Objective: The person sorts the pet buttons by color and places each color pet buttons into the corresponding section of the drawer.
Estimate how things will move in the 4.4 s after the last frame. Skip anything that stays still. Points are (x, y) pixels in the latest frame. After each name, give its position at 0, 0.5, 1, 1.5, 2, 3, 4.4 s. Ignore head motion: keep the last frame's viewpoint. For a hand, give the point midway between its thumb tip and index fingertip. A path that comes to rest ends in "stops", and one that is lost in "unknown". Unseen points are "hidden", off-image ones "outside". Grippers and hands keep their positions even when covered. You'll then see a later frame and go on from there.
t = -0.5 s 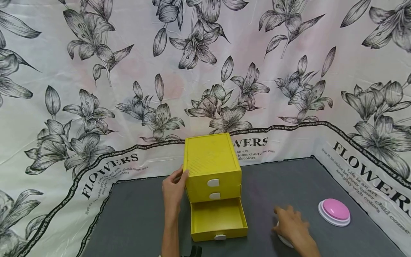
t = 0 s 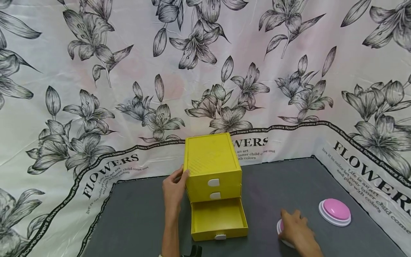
pink pet button: (292, 231) (277, 223) (262, 215) (220, 216) (209, 221) stops

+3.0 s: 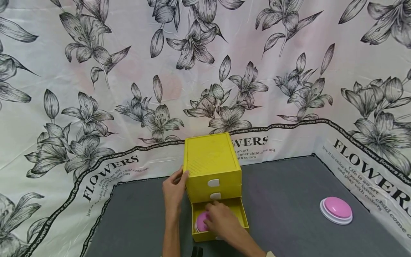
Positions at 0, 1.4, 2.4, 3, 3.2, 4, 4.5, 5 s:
pink pet button: (336, 210) (336, 210) (306, 211) (256, 208) (240, 208) (229, 217) stops
right hand: (210, 217) (324, 202) (299, 202) (252, 204) (239, 207) (228, 218) (227, 215) (229, 226)

